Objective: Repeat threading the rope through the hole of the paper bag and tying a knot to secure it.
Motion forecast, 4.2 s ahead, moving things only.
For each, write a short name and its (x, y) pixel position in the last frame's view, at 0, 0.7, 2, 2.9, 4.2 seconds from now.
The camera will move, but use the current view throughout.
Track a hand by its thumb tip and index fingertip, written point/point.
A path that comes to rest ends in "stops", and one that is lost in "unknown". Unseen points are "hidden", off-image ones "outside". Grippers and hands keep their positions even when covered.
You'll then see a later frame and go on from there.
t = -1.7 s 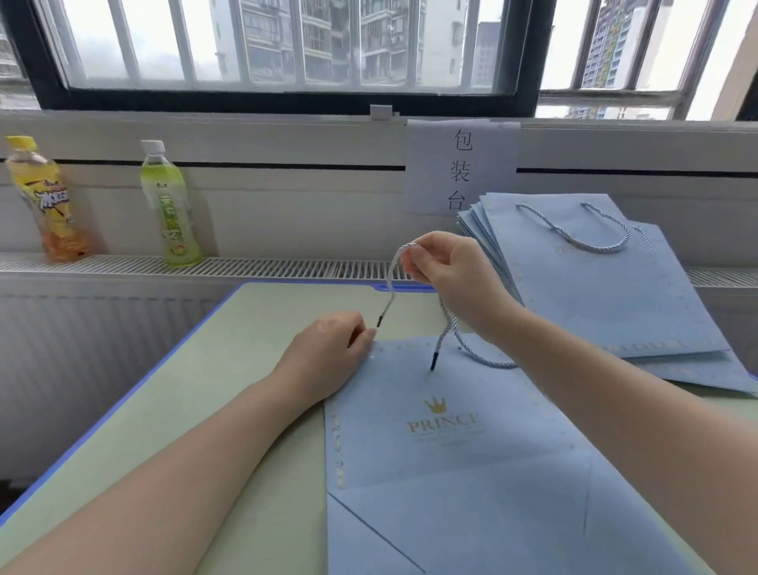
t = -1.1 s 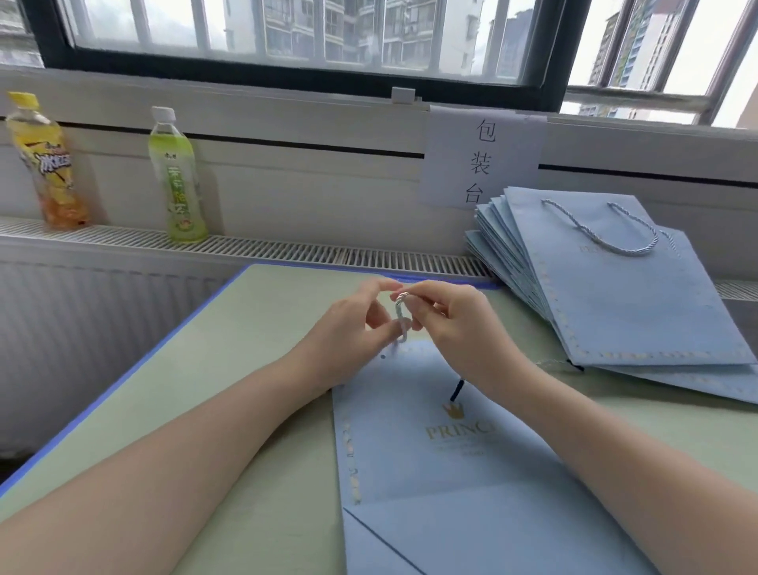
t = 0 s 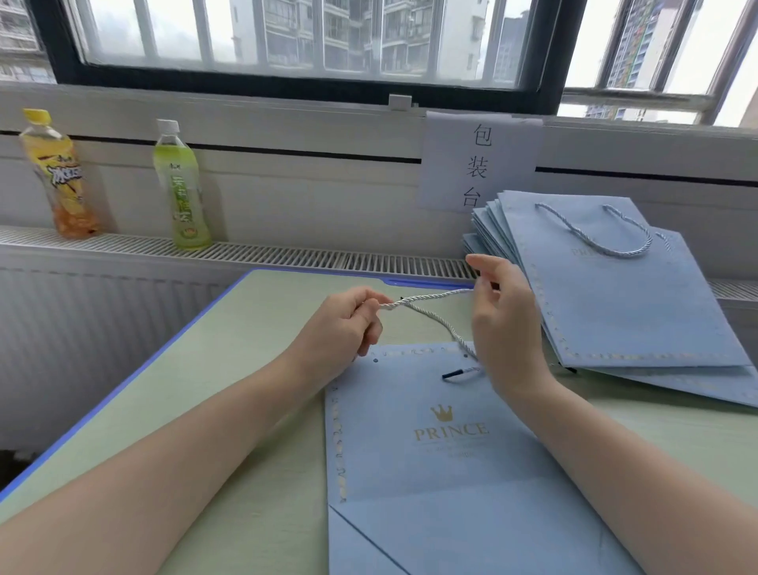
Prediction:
light blue paper gift bag: (462, 480) (461, 488) (461, 475) (455, 480) (434, 489)
silver-blue twisted handle rope: (438, 295) (431, 334) (485, 326) (482, 340) (419, 347)
silver-blue twisted handle rope: (462, 341) (527, 373) stops
left hand: (373, 300)/(393, 311) (387, 317)/(374, 336) (374, 296)/(350, 318) (385, 300)/(366, 340) (355, 307)/(330, 332)
right hand: (484, 276)/(467, 258) (401, 321)/(391, 324) (393, 317)/(407, 337) (373, 334)/(391, 343) (452, 319)/(476, 342)

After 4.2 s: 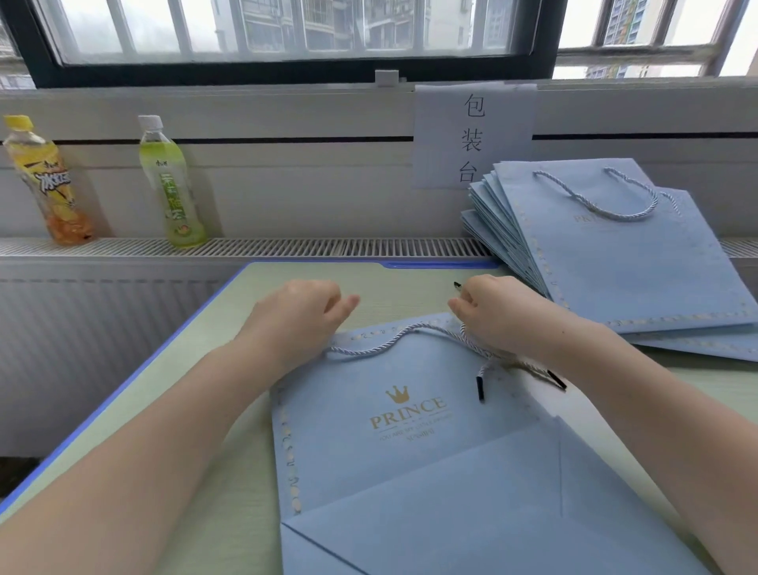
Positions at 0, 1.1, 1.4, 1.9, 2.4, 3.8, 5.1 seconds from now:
light blue paper gift bag: (444, 468) (430, 474) (430, 471) (436, 483) (433, 481) (424, 485) (411, 490)
silver-blue twisted handle rope: (420, 327) (396, 374) (387, 377) (385, 295) (384, 353) (382, 384) (356, 412)
left hand: (352, 291)/(329, 318) (327, 321)/(351, 332) (336, 314)/(356, 324) (382, 315)/(376, 323) (397, 301)/(397, 324) (379, 326)/(379, 339) (350, 343)/(376, 339)
right hand: (453, 296)/(479, 319) (408, 350)/(431, 345) (381, 350)/(412, 357) (418, 285)/(415, 288) (421, 281)/(403, 288) (394, 314)/(401, 315) (376, 333)/(366, 328)

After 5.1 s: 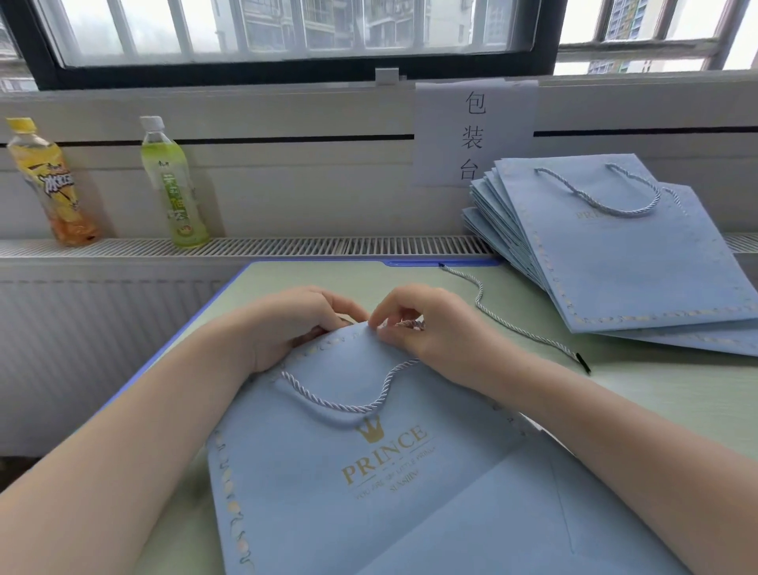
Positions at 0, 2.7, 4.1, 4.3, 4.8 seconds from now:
light blue paper gift bag: (415, 486) (382, 356) (445, 437) stops
silver-blue twisted handle rope: (500, 320) hidden (397, 239) (434, 227) (513, 319)
left hand: (353, 341)/(379, 336) (240, 232)/(274, 241) (365, 269)/(372, 288) (350, 261)/(368, 279) (386, 296)/(390, 309)
right hand: (378, 331)/(369, 326) (445, 276)/(431, 285) (431, 264)/(400, 242) (468, 260)/(441, 227) (410, 303)/(396, 303)

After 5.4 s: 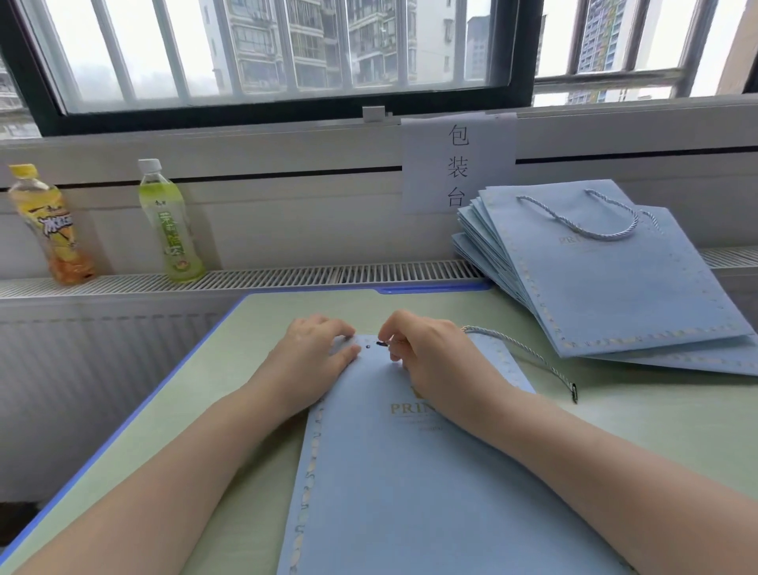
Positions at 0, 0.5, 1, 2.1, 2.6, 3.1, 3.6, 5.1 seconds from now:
light blue paper gift bag: (432, 474) (458, 480) (459, 486) (455, 492) (444, 479) (426, 463) (424, 462) (389, 498)
silver-blue twisted handle rope: (491, 333) (453, 338) (518, 343) (502, 354) (504, 360) (408, 291) (400, 335) (404, 363)
left hand: (355, 344)/(352, 331) (356, 333)/(359, 344) (375, 330)/(383, 343) (371, 334)/(365, 359) (361, 319)/(364, 350) (318, 314)/(290, 337) (315, 324)/(313, 331) (395, 385)/(371, 414)
right hand: (403, 340)/(380, 335) (398, 325)/(398, 338) (395, 326)/(395, 333) (370, 354)/(374, 349) (372, 344)/(396, 354) (427, 266)/(431, 311) (415, 318)/(436, 341) (440, 285)/(436, 280)

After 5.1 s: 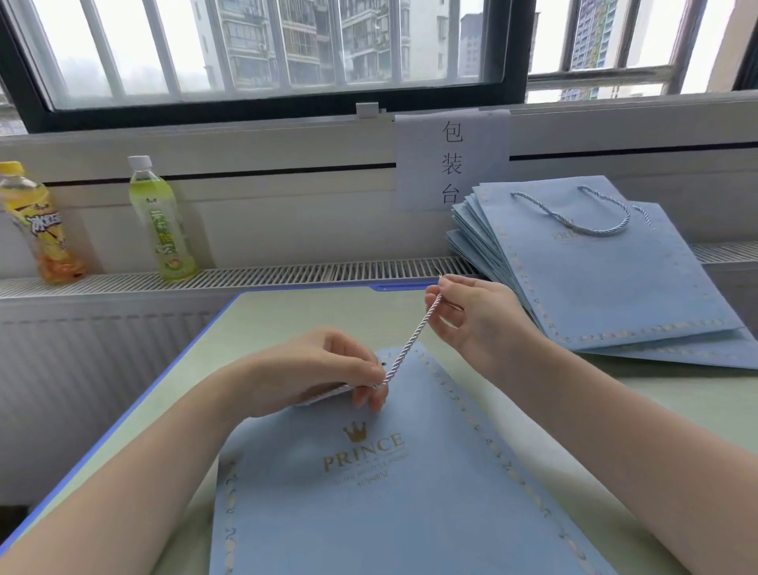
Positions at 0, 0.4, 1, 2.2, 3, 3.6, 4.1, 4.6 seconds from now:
light blue paper gift bag: (385, 492) (385, 492) (385, 492) (385, 493) (379, 494) (383, 494) (378, 489) (362, 488)
silver-blue twisted handle rope: (399, 359) (408, 408) (379, 478) (385, 431) (373, 427) (380, 431) (380, 432) (368, 445)
left hand: (390, 381)/(366, 410) (381, 334)/(388, 351) (380, 347)/(388, 351) (379, 352)/(371, 357) (373, 344)/(352, 354) (370, 338)/(362, 353) (364, 327)/(365, 341) (363, 331)/(357, 360)
right hand: (435, 281)/(431, 276) (424, 298)/(401, 302) (342, 320)/(326, 310) (407, 302)/(395, 303) (390, 341)/(370, 342) (381, 337)/(382, 339) (371, 339)/(367, 340) (364, 348)/(360, 322)

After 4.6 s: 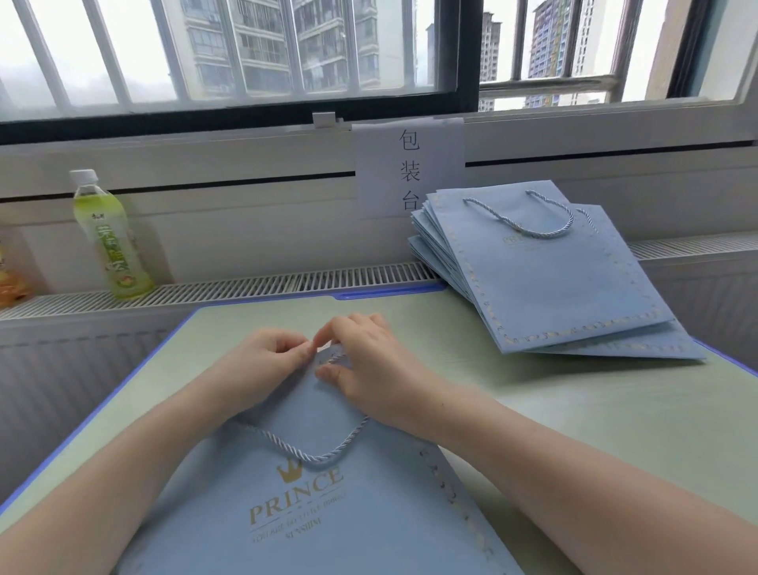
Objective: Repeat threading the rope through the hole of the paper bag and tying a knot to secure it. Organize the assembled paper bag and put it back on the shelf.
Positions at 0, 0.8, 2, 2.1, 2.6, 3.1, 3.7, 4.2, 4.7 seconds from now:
light blue paper gift bag: (314, 504) (322, 502) (338, 508) (345, 501) (358, 447) (361, 395) (321, 317) (377, 255) (552, 285)
silver-blue twisted handle rope: (322, 459) (325, 462) (332, 470) (339, 457) (375, 377) (378, 364) (338, 293) (390, 244) (565, 270)
left hand: (317, 343)/(311, 372) (331, 350)/(340, 369) (318, 377)/(321, 363) (317, 358)/(320, 349) (386, 386)/(357, 398) (310, 302)/(279, 266) (237, 293)/(257, 301) (331, 312)/(326, 297) (496, 300)/(468, 281)
right hand: (316, 360)/(313, 333) (310, 361)/(314, 327) (307, 350)/(307, 337) (322, 344)/(320, 335) (431, 277)/(402, 274) (468, 241)/(450, 233) (387, 298)/(393, 281) (453, 238)/(453, 216) (601, 281)/(630, 272)

